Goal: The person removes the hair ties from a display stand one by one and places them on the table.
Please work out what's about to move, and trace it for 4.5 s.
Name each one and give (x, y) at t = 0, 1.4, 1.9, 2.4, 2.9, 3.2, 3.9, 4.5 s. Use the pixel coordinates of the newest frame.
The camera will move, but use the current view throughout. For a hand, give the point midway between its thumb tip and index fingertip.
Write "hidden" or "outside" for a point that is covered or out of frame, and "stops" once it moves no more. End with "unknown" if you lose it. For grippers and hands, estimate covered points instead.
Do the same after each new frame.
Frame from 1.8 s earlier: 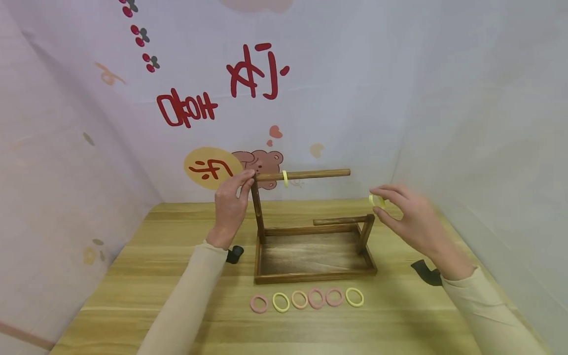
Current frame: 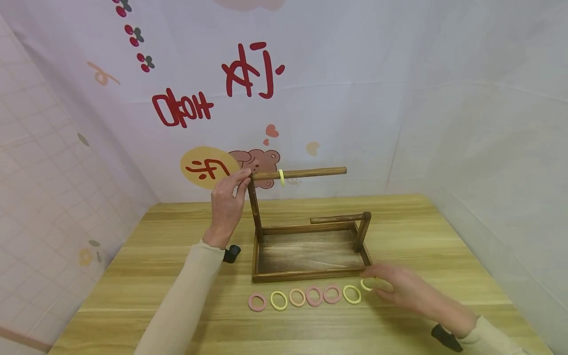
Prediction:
right hand: (369, 287) (361, 275) (342, 257) (324, 231) (308, 212) (301, 201) (287, 184) (283, 180)

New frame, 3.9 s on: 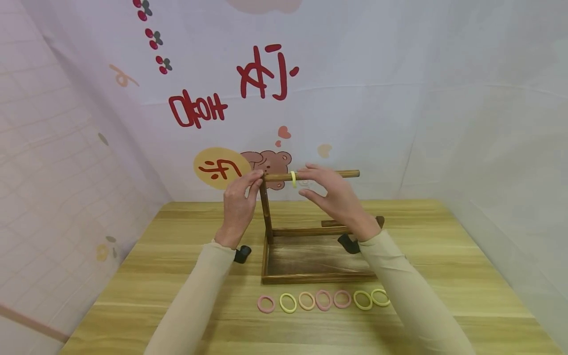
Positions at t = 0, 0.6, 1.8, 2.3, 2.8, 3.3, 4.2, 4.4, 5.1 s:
yellow hair tie: (294, 179) (294, 180) (294, 180) (293, 179) (293, 178) (294, 178) (300, 178) (301, 178) (305, 178)

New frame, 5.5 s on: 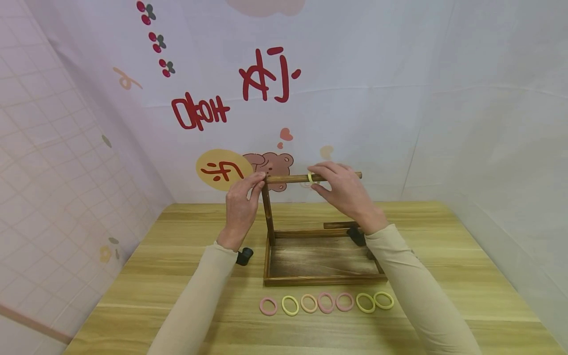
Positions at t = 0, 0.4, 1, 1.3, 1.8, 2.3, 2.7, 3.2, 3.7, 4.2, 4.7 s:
yellow hair tie: (311, 178) (314, 178) (318, 178) (320, 178) (323, 178) (326, 178) (328, 178) (331, 178) (334, 177) (338, 176) (341, 176)
right hand: (311, 180) (313, 179) (318, 178) (320, 178) (322, 178) (325, 178) (328, 178) (331, 178) (335, 178) (339, 178) (342, 177)

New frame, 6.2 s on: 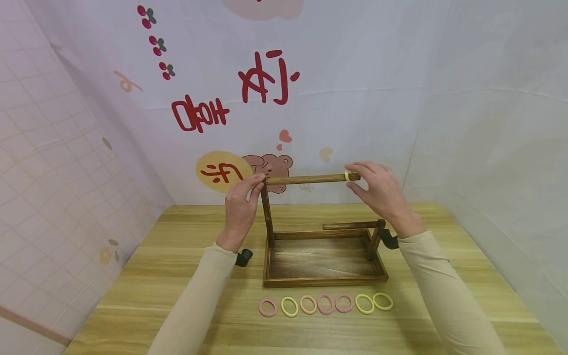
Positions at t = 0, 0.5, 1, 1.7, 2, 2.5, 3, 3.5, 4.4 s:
yellow hair tie: (347, 177) (350, 176) (355, 176) (368, 182) (374, 191) (384, 207) (393, 228) (403, 252) hidden
right hand: (349, 176) (351, 176) (356, 176) (367, 183) (372, 191) (383, 209) (390, 230) (401, 254) unknown

